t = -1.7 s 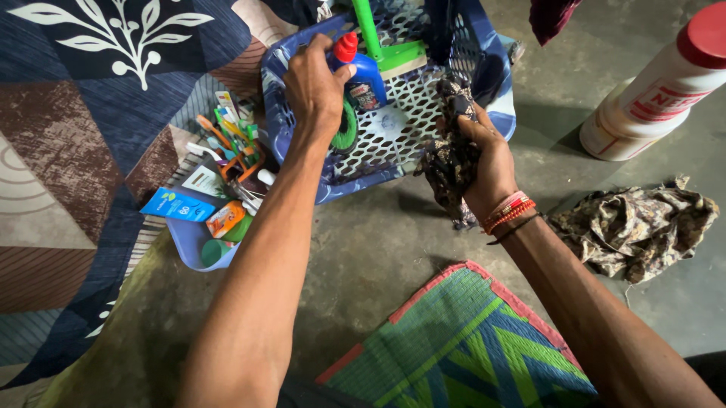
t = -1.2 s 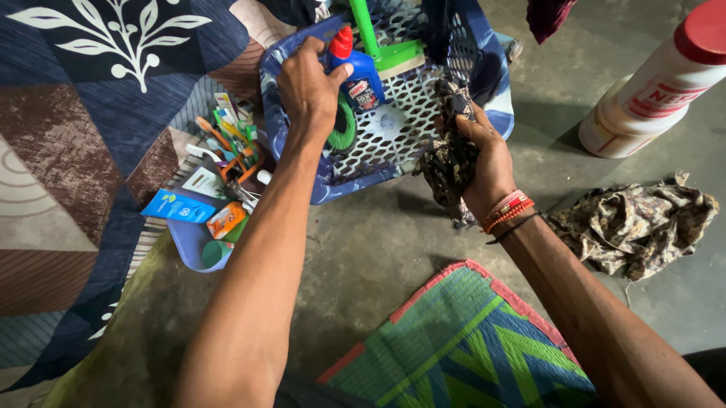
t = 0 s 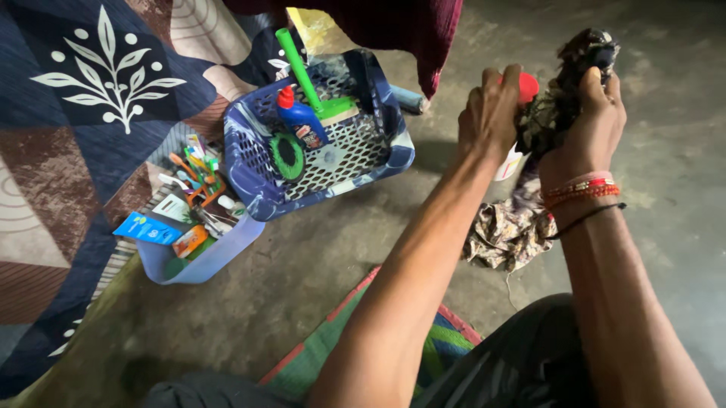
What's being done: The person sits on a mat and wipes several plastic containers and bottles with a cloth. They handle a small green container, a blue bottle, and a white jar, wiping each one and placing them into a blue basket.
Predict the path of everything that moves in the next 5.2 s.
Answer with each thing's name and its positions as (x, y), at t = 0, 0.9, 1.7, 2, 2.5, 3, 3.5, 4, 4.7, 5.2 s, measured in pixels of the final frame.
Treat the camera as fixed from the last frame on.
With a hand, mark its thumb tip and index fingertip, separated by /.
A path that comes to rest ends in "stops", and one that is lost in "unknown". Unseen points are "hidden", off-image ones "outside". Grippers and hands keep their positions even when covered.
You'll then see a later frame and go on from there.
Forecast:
white bottle with red lid: (517, 119) (316, 237) (320, 235) (321, 237) (321, 239) (328, 253) (322, 241) (329, 246) (324, 246) (322, 243)
dark patterned cloth: (564, 96) (171, 283) (161, 297) (141, 291) (133, 316) (101, 346) (145, 350) stops
left hand: (495, 114)/(512, 67) (331, 254)/(304, 217) (329, 256)/(310, 228) (328, 256)/(316, 226) (330, 259)/(313, 232) (336, 262)/(321, 237) (334, 265)/(316, 233) (340, 265)/(325, 240) (335, 265)/(317, 238) (336, 263)/(317, 237)
right hand: (593, 69)/(584, 61) (307, 225)/(309, 202) (306, 223)/(311, 205) (279, 229)/(290, 220) (282, 228)/(295, 214) (302, 283)/(281, 267) (299, 262)/(317, 224) (293, 264)/(290, 244) (288, 269)/(275, 245) (301, 267)/(305, 227)

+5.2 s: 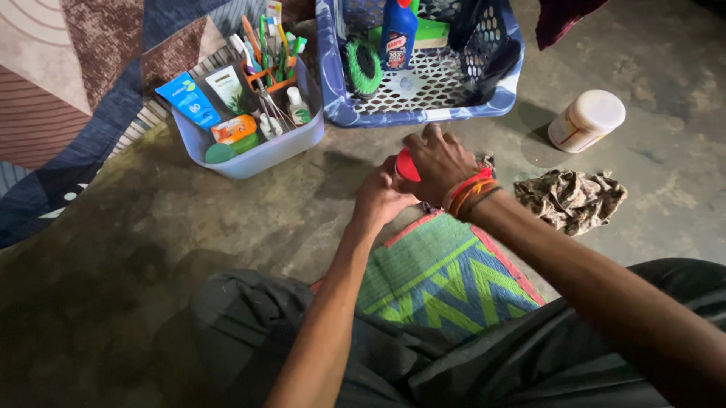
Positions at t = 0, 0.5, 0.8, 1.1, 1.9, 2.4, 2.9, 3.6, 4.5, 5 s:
white bottle with red lid: (406, 172) (417, 175) (430, 185) (421, 183) (413, 177) (408, 176) (413, 173) (414, 173) hidden hidden
dark patterned cloth: (459, 181) (459, 181) (459, 181) (459, 181) (459, 181) (459, 181) (459, 181) (464, 191) (418, 156) (420, 169)
left hand: (423, 195)/(407, 163) (426, 195)/(413, 160) (431, 203)/(427, 164) (431, 194)/(421, 165) (429, 197)/(416, 167) (424, 197)/(412, 160) (424, 196)/(413, 163) (421, 199)/(409, 164) (411, 194)/(402, 182) (419, 195)/(407, 178)
right hand: (400, 186)/(413, 147) (459, 173)/(462, 134) (471, 190)/(472, 163) (432, 196)/(415, 162) (432, 179)/(398, 159) (425, 182)/(400, 149) (421, 164)/(433, 147) (439, 198)/(449, 132) (389, 174)/(400, 144) (411, 194)/(390, 152)

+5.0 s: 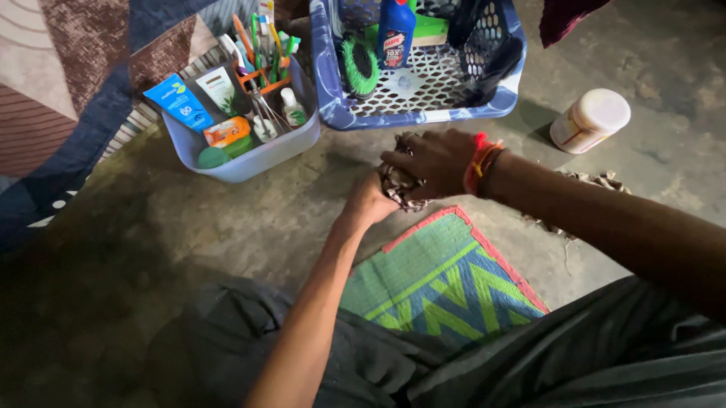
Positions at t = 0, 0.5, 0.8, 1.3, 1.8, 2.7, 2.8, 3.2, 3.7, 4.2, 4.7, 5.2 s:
white bottle with red lid: hidden hidden hidden hidden hidden (465, 149) (461, 142) (503, 158) (478, 108) (525, 159) (550, 158) (498, 92)
dark patterned cloth: (405, 179) (396, 159) (394, 173) (396, 149) (421, 147) (568, 153) (632, 159) (664, 155) outside (664, 129) (717, 121) (703, 121)
left hand: (414, 196)/(401, 178) (404, 189)/(397, 174) (410, 194)/(398, 173) (405, 195)/(398, 174) (407, 194)/(406, 165) (493, 156)/(464, 121) (507, 135)/(473, 118) (517, 118)/(501, 87) (514, 96)/(483, 66) (573, 113)/(524, 71) (613, 127)/(552, 83) (505, 57)/(461, 55)
right hand: (404, 196)/(382, 153) (379, 174)/(400, 141) (397, 197)/(378, 160) (378, 170)/(398, 135) (429, 136)/(429, 134) (502, 145)/(485, 136) (507, 162)/(499, 141) (512, 138)/(466, 151) (517, 159)/(524, 109) (545, 130)/(503, 126) (567, 122)/(519, 111) (529, 137)/(506, 121)

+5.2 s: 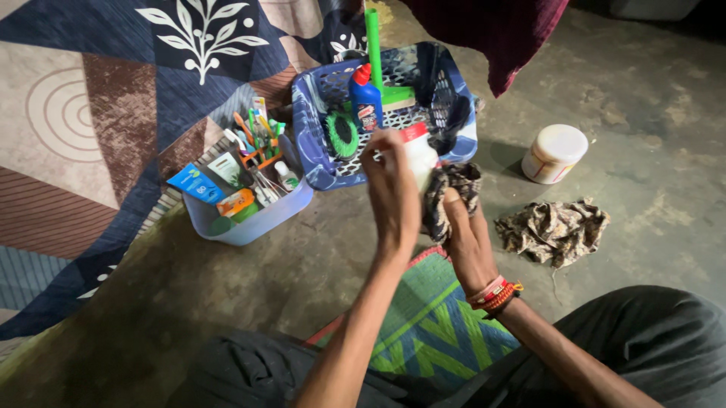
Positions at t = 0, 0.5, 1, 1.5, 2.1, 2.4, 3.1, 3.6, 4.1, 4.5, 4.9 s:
white bottle with red lid: (419, 162) (412, 191) (390, 213) (375, 181) (401, 220) (408, 205) (369, 152) (374, 182) (361, 163) (355, 162) (379, 219)
dark patterned cloth: (451, 195) (455, 180) (416, 178) (422, 142) (390, 165) (409, 131) (416, 175) (418, 189) (425, 197) (395, 171) (413, 158)
left hand: (409, 140)/(391, 137) (434, 206)/(426, 175) (387, 230)/(377, 169) (401, 200)/(368, 162) (384, 179)/(407, 170) (416, 204)/(401, 181) (347, 163)/(358, 139) (335, 127)/(369, 121) (265, 140)/(333, 113) (288, 145)/(359, 121) (351, 146)/(319, 84)
right hand: (457, 193)/(445, 179) (441, 197)/(430, 135) (405, 157)/(406, 158) (437, 113)/(428, 90) (369, 188)/(369, 134) (392, 121)/(419, 146) (420, 133)/(392, 172) (411, 147)/(390, 129) (440, 175)/(424, 150) (387, 175)/(389, 129) (360, 148)/(367, 115)

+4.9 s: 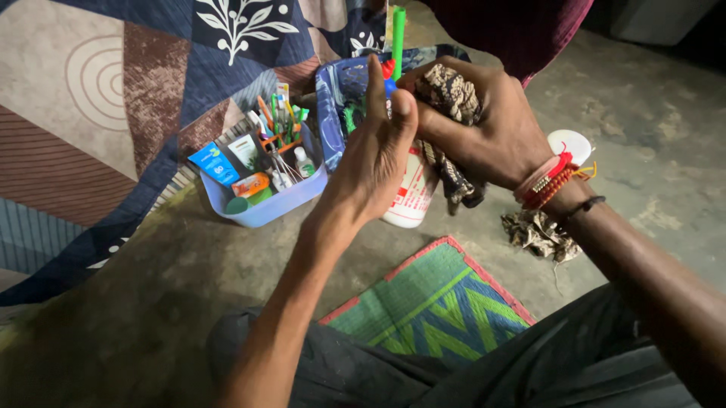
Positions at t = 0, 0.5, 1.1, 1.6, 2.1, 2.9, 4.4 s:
white bottle with red lid: (413, 184) (420, 155) (404, 117) (383, 112) (376, 109) (373, 122) (409, 164)
dark patterned cloth: (451, 125) (450, 126) (466, 117) (440, 130) (416, 156) (404, 175) (435, 223)
left hand: (403, 106)/(361, 60) (429, 188)/(399, 97) (440, 147)/(397, 102) (363, 115)/(370, 97) (383, 124)/(382, 101) (382, 86)/(353, 70) (402, 123)/(388, 115)
right hand: (407, 110)/(410, 86) (425, 80)/(456, 99) (473, 46)/(433, 22) (462, 81)/(423, 78) (430, 97)/(424, 83) (409, 143)/(406, 117) (451, 154)/(423, 163)

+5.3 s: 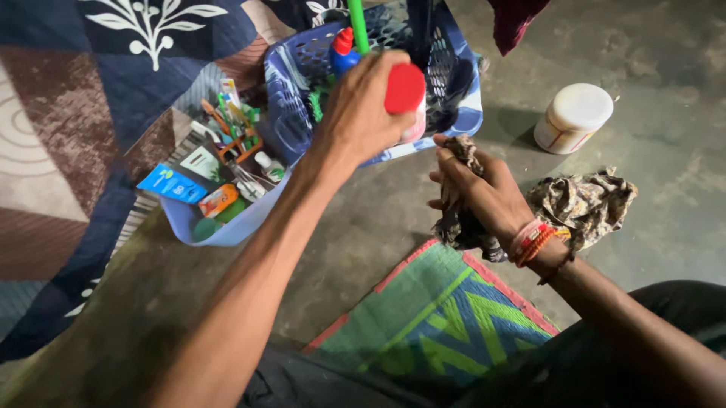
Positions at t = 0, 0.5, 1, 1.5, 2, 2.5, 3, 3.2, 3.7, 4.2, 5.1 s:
white bottle with red lid: (408, 104) (408, 77) (405, 79) (384, 69) stops
wide white jar with white lid: (573, 119) (573, 119) (573, 119) (546, 128) (447, 192) (376, 235) (356, 227) (341, 235) (338, 233) (351, 245) (346, 237)
dark patterned cloth: (465, 204) (449, 193) (433, 206) (560, 104) (457, 177) (370, 226) (407, 188) (349, 237) (348, 216) (348, 228) (444, 203)
left hand: (410, 114)/(403, 58) (418, 76)/(396, 42) (415, 77)/(392, 44) (441, 120)/(427, 91) (421, 219)/(392, 175) (413, 227)/(397, 196) (382, 243)/(350, 207) (372, 253)/(348, 208) (372, 254)/(343, 209) (376, 255)/(359, 221) (377, 255)/(350, 212)
right hand: (445, 157)/(435, 144) (436, 163)/(430, 140) (421, 181)/(413, 157) (532, 120)/(565, 80) (447, 199)/(449, 155) (372, 220)/(381, 190) (395, 206)/(411, 181) (358, 248)/(340, 226) (335, 248)/(351, 203) (363, 252)/(335, 224) (344, 246)/(351, 200)

